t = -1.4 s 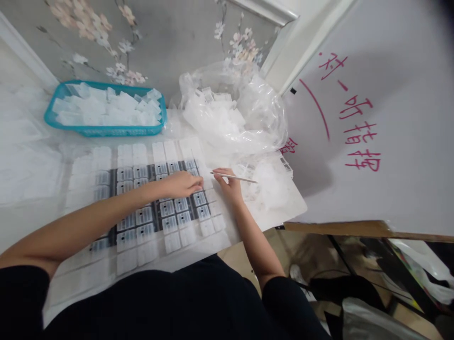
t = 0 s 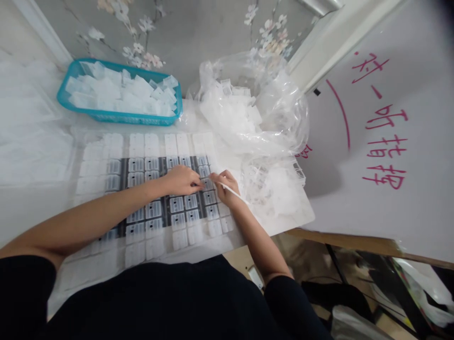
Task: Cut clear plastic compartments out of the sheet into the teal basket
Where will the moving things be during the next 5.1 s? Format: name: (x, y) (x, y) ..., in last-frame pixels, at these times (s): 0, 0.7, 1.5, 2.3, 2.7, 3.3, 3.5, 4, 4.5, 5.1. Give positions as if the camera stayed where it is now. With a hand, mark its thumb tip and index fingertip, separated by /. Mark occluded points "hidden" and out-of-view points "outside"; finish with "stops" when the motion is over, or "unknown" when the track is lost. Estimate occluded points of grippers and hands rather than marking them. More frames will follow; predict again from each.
craft knife with flat pale handle: (231, 191) (221, 161) (223, 161) (222, 170) (236, 159) (231, 164) (227, 170) (233, 162) (239, 156) (232, 153)
left hand: (201, 186)/(203, 188) (198, 174)/(201, 176) (199, 175)/(202, 175) (199, 175)/(203, 173) (200, 175)/(202, 172) (200, 175)/(203, 172) (201, 176)/(204, 171) (203, 178)/(215, 170) (201, 177)/(211, 171) (200, 176)/(206, 170)
right hand: (217, 178)/(208, 176) (207, 164)/(203, 167) (208, 165)/(205, 165) (211, 165)/(204, 166) (222, 162)/(218, 165) (218, 167)/(213, 165) (218, 167)/(213, 166) (221, 162)/(215, 165) (225, 154)/(220, 155) (217, 154)/(214, 155)

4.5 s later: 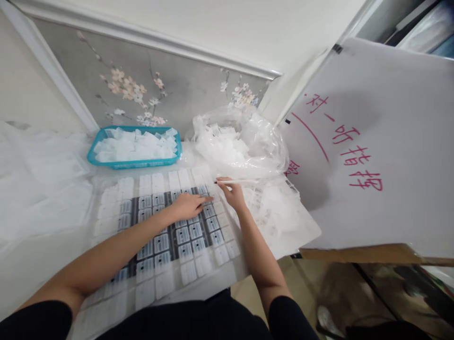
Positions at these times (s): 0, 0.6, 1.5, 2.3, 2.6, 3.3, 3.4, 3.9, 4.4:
craft knife with flat pale handle: (233, 181) (227, 180) (227, 180) (220, 190) (226, 187) (218, 177) (218, 179) (215, 181) (212, 193)
left hand: (203, 205)/(212, 199) (201, 205)/(207, 199) (202, 205)/(207, 198) (203, 203)/(207, 191) (207, 204)/(211, 188) (194, 189)/(195, 193) (192, 188)/(193, 190) (195, 188)/(195, 190) (198, 191)/(200, 191)
right hand: (220, 181)/(217, 183) (215, 183)/(212, 183) (215, 183)/(212, 183) (212, 187)/(208, 186) (217, 184)/(211, 184) (205, 180)/(202, 182) (204, 181)/(202, 183) (204, 185)/(201, 185) (205, 189)/(199, 188)

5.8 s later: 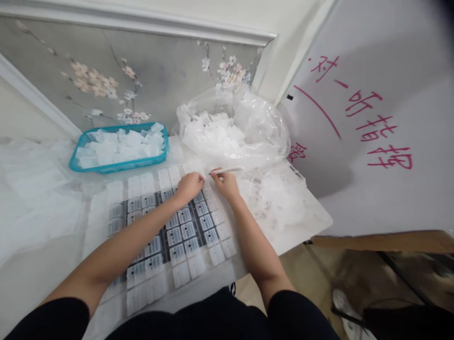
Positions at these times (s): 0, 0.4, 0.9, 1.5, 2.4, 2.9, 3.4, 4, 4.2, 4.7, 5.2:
craft knife with flat pale handle: (226, 170) (223, 172) (220, 171) (207, 198) (197, 215) stops
small red metal clippers: hidden hidden hidden hidden hidden hidden (129, 231) (220, 178) (216, 181) (216, 182) (213, 178)
left hand: (202, 180)/(202, 181) (201, 180)/(202, 180) (177, 185)/(174, 189) (178, 188)/(177, 191) unknown
right hand: (212, 173)/(210, 174) (210, 172)/(208, 172) (206, 174)/(211, 184) (195, 187)/(190, 179) (192, 191)/(194, 186) (191, 193)/(193, 188) (178, 197)/(168, 213) (217, 177)/(212, 175) (213, 181)/(210, 179) (214, 184)/(211, 180) (203, 185)/(210, 180)

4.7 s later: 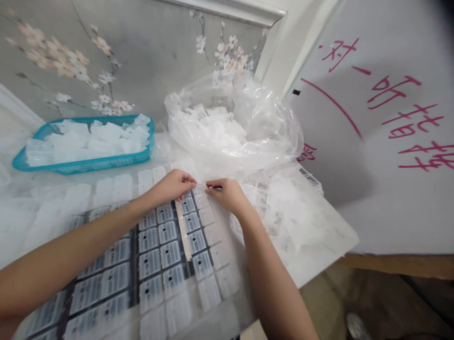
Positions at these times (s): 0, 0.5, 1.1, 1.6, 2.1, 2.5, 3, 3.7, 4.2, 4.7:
small red metal clippers: (211, 187) (207, 182) (204, 187) (201, 185) (202, 184) (214, 180) (213, 185) stops
right hand: (209, 190)/(205, 185) (194, 190)/(204, 184) (197, 188)/(202, 188) (205, 190)/(201, 190) (198, 186)/(201, 193) (205, 180)/(204, 176) stops

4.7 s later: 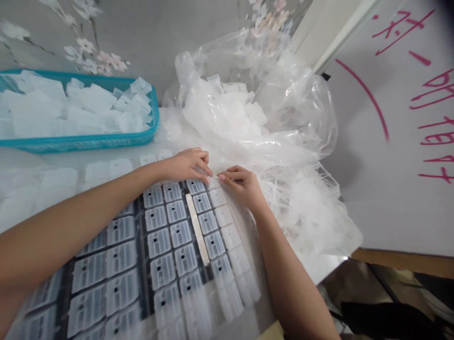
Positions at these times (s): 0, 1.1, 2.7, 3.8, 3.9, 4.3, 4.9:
craft knife with flat pale handle: (197, 229) (197, 229) (200, 248) (255, 189) (246, 183) (217, 146) (212, 152)
left hand: (211, 183)/(212, 177) (207, 175)/(206, 175) unknown
right hand: (220, 176)/(217, 175) (226, 170)/(222, 170) (189, 219)/(189, 202) (244, 168)/(224, 166) (230, 161)/(218, 151) (194, 157)/(197, 167) (191, 163)/(192, 167)

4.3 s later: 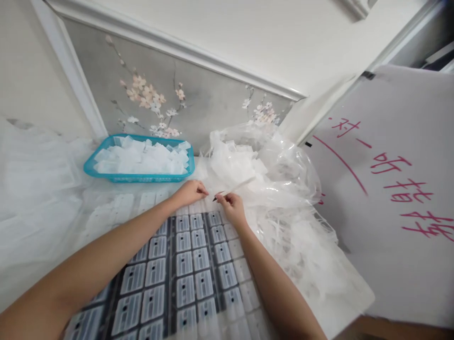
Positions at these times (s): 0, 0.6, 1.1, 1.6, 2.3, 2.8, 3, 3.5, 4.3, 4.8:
craft knife with flat pale handle: (234, 188) (230, 192) (228, 201) (239, 194) (236, 196) (232, 205) (234, 202) (239, 200) (237, 219) (232, 213)
left hand: (206, 195)/(210, 195) (207, 197)/(210, 197) (212, 206)/(211, 198) (212, 209)/(211, 200) (213, 208)/(211, 200) (212, 209)/(222, 205) (212, 209)/(223, 205) (212, 208)/(222, 206) (210, 192)/(208, 186) (209, 192)/(211, 183)
right hand: (217, 195)/(217, 202) (214, 199)/(213, 202) (216, 201)/(210, 201) (225, 196)/(222, 198) (223, 201)/(220, 203) (225, 201)/(219, 195) (226, 199)/(220, 196) (230, 197)/(223, 195) (222, 198)/(220, 192) (214, 202)/(209, 198)

